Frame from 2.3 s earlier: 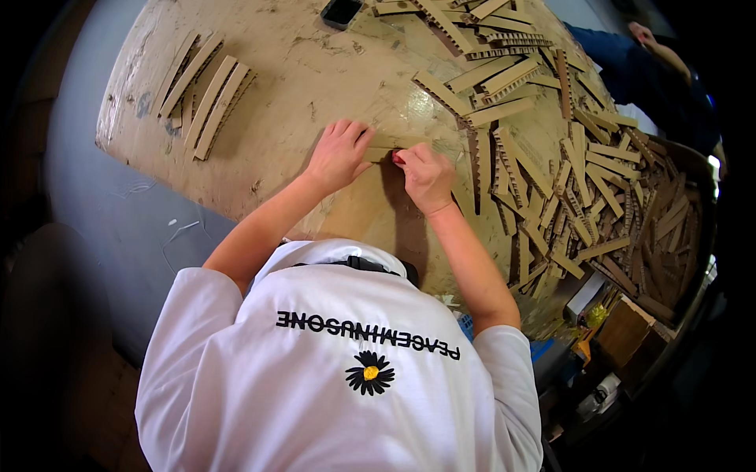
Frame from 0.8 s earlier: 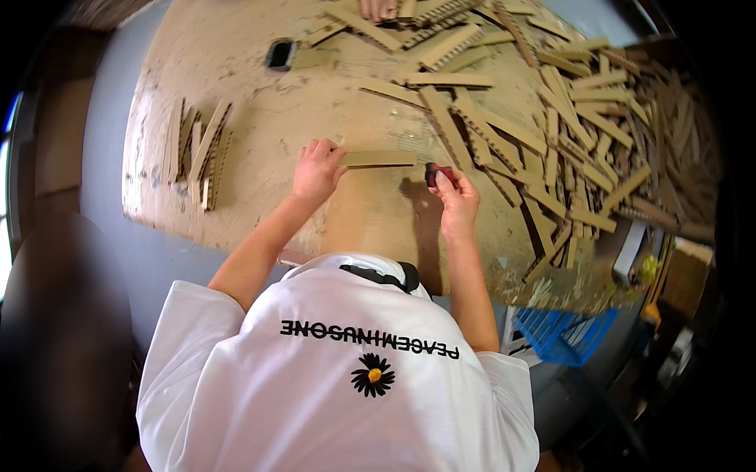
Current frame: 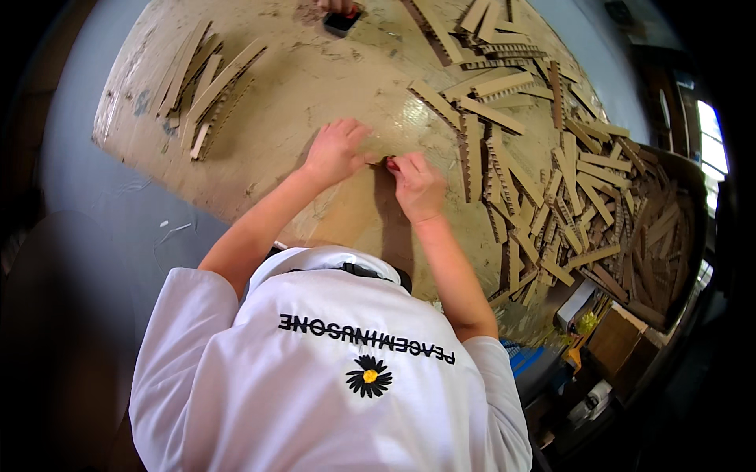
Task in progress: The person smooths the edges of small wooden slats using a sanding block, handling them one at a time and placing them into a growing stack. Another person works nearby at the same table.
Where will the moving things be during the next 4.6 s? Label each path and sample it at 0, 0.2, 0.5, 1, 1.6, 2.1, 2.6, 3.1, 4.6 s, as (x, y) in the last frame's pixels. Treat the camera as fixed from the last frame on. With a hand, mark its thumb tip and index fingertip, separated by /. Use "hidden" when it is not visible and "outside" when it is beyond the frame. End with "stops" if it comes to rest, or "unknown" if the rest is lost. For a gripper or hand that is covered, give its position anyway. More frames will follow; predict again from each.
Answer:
red and black sanding block: (392, 164) (388, 164) (384, 163) (412, 137) (399, 130) (398, 130) (467, 144) (414, 169) (404, 169)
tan slat: (435, 104) (435, 104) (418, 113) (382, 123) (376, 122) (378, 120) (372, 128) stops
left hand: (364, 152)/(371, 132) (415, 106)/(427, 92) (390, 109)/(403, 98) (360, 129)/(371, 116) (366, 161)/(374, 113) (359, 171)/(371, 117) (329, 155)/(341, 118) (359, 161)/(366, 150) (352, 160)/(361, 122)
right hand: (394, 166)/(396, 165) (390, 169)/(392, 166) (387, 168)/(388, 167) (408, 140)/(413, 138) (398, 132)/(402, 127) (396, 132)/(400, 130) (466, 147)/(470, 145) (415, 173)/(420, 168) (403, 172)/(408, 169)

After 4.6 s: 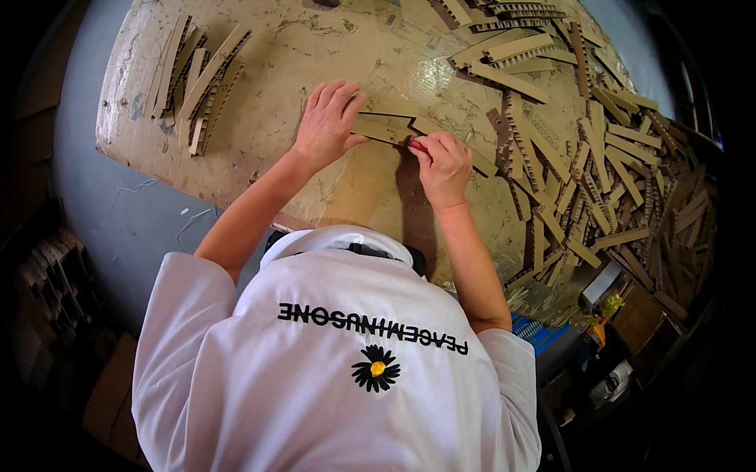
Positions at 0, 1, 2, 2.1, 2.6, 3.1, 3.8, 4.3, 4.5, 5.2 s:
red and black sanding block: (416, 144) (408, 109) (402, 108) (404, 105) (381, 23) (428, 52) outside (441, 10) (487, 137) (448, 155)
tan slat: (378, 130) (380, 133) (380, 133) (380, 133) (312, 122) hidden hidden hidden hidden hidden
tan slat: (380, 107) (359, 106) (359, 104) (359, 102) (253, 103) hidden hidden hidden hidden hidden
tan slat: (472, 157) (472, 157) (472, 157) (472, 157) (472, 157) (472, 157) (340, 77) (378, 110) (420, 153) (421, 151)
left hand: (360, 138)/(364, 97) (352, 137)/(361, 119) (357, 136)/(359, 113) (358, 136)/(360, 112) (302, 152)/(286, 109) (370, 111)/(360, 72) (339, 110)/(336, 88) (358, 127)/(367, 107) (389, 151)/(402, 136) (398, 143)/(409, 131)
right hand: (415, 147)/(420, 144) (408, 114)/(412, 108) (405, 111)/(406, 109) (403, 106)/(406, 100) (377, 20)/(386, 18) (427, 49)/(432, 49) outside (447, 13)/(445, 9) (497, 140)/(497, 133) (445, 156)/(451, 151)

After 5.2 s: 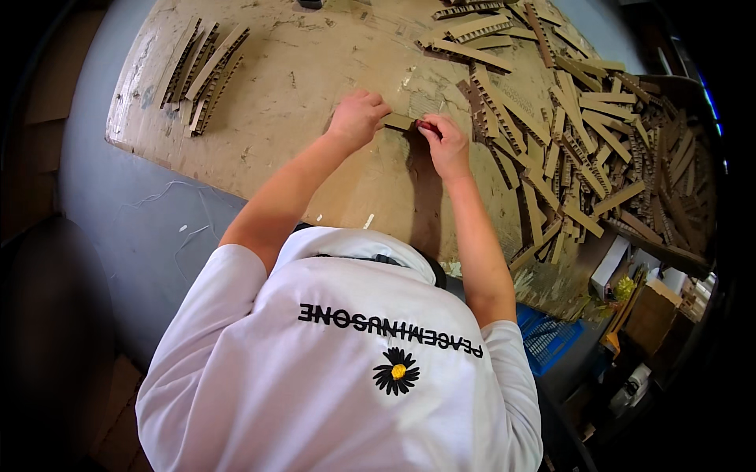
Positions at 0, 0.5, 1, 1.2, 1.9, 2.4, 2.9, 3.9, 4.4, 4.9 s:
red and black sanding block: (424, 125) (418, 124) (418, 126) (417, 126) (476, 175) (488, 194) (439, 154) (428, 152) (480, 151) (474, 159)
tan slat: (397, 120) (396, 121) (395, 124) (396, 123) (308, 86) (243, 67) stops
tan slat: hidden hidden hidden hidden (491, 103) (493, 118) (408, 144) (408, 144) (394, 135) (235, 65)
left hand: (378, 124)/(387, 111) (379, 128)/(388, 113) (378, 131)/(388, 114) (377, 130)/(388, 114) (284, 66)/(280, 39) (455, 102)/(464, 100) (386, 147)/(397, 134) (388, 153)/(398, 134) (360, 140)/(364, 124) (436, 66)/(439, 53)
right hand: (421, 126)/(426, 121) (418, 126)/(421, 122) (419, 130)/(421, 127) (420, 128)/(422, 125) (483, 176)/(481, 174) (490, 194)/(489, 190) (436, 157)/(443, 153) (430, 156)/(433, 153) (477, 151)/(479, 150) (477, 161)/(478, 160)

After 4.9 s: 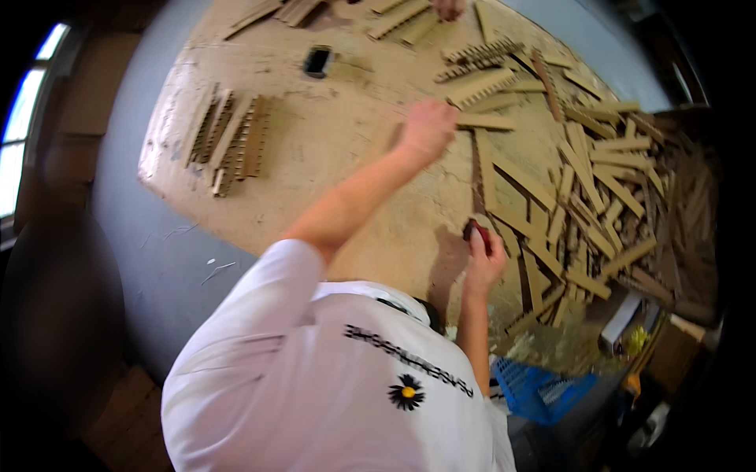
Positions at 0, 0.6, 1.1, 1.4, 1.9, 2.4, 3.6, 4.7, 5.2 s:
red and black sanding block: (476, 232) (444, 236) (434, 227) (432, 229) (426, 227) (460, 205) (445, 197) (540, 185) (514, 232)
tan slat: (480, 120) (415, 220) (411, 219) (418, 222) (418, 222) (418, 222) (418, 222) hidden hidden
tan slat: (486, 169) (486, 169) (486, 169) (486, 169) (491, 176) (438, 192) (428, 190) hidden hidden
tan slat: (524, 183) (524, 183) (524, 183) (524, 183) (524, 183) (524, 183) (524, 183) (510, 168) (456, 173)
left hand: (444, 135)/(447, 121) (394, 217)/(405, 209) (392, 216)/(404, 207) (422, 202)/(437, 188) (460, 153)/(467, 150) (418, 194)/(430, 179) (402, 225)/(422, 180) (468, 166)/(485, 149) (412, 181)/(425, 166)
right hand: (478, 234)/(480, 232) (444, 240)/(450, 236) (434, 230)/(438, 228) (436, 232)/(436, 230) (429, 232)/(431, 232) (458, 206)/(463, 205) (445, 201)/(448, 199) (538, 186)/(543, 182) (512, 235)/(520, 232)

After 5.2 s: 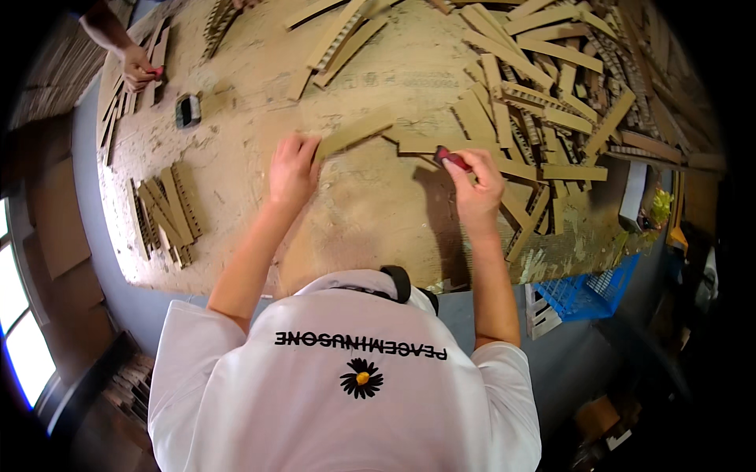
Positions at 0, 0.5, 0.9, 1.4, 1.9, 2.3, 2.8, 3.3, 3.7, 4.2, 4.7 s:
red and black sanding block: (449, 158) (363, 181) (370, 180) (376, 179) (459, 194) (479, 213) (396, 191) (343, 163) (339, 160) (339, 160) (359, 201)
tan slat: (352, 133) (344, 185) (349, 182) (298, 181) (177, 207) stops
tan slat: hidden hidden hidden hidden (441, 141) (451, 147) (351, 178) (321, 168) (320, 168) (321, 167) (342, 178)
left hand: (324, 162)/(327, 142) (332, 194)/(339, 177) (342, 194)/(340, 181) (288, 199)/(282, 189) (284, 170)/(266, 149) (424, 157)/(426, 146) (328, 202)/(327, 180) (311, 181)/(310, 162) (313, 180)/(312, 162) (315, 179)/(313, 160) (330, 207)/(319, 167)
right hand: (449, 162)/(455, 155) (368, 181)/(368, 178) (376, 180)/(372, 176) (377, 180)/(375, 173) (460, 196)/(463, 191) (477, 213)/(479, 208) (398, 195)/(400, 188) (344, 166)/(346, 161) (344, 164)/(342, 159) (344, 161)/(343, 158) (361, 203)/(361, 199)

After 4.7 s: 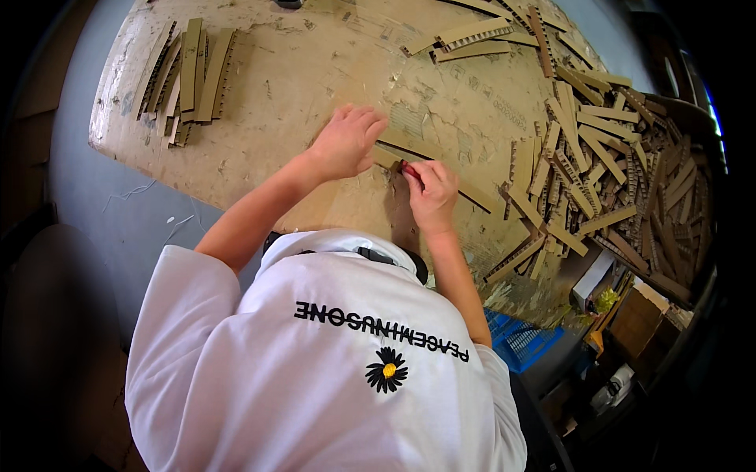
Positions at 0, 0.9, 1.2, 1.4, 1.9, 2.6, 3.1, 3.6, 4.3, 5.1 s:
red and black sanding block: (409, 170) (405, 168) (410, 170) (450, 194) (481, 213) (434, 179) (432, 180) (521, 256) (562, 242) (537, 255)
tan slat: (472, 194) (472, 194) (472, 194) (472, 194) (492, 200) (439, 170) (435, 172) (339, 115) (339, 115) hidden
bunch of tan slats: hidden hidden hidden hidden hidden hidden hidden (553, 213) (562, 179) (544, 84)
left hand: (369, 161)/(386, 121) (375, 162)/(386, 135) (367, 166)/(376, 138) (279, 120)/(264, 96) (430, 184)/(442, 175) (400, 170)/(411, 158) (399, 172)/(411, 160) (284, 103)/(293, 65) (551, 226)/(555, 207) (632, 221)/(655, 204)
right hand: (408, 173)/(412, 169) (405, 171)/(407, 166) (408, 172)/(413, 167) (450, 198)/(456, 192) (479, 218)/(486, 214) (436, 185)/(439, 180) (435, 184)/(437, 181) (520, 257)/(523, 252) (563, 245)/(564, 240) (535, 256)/(540, 254)

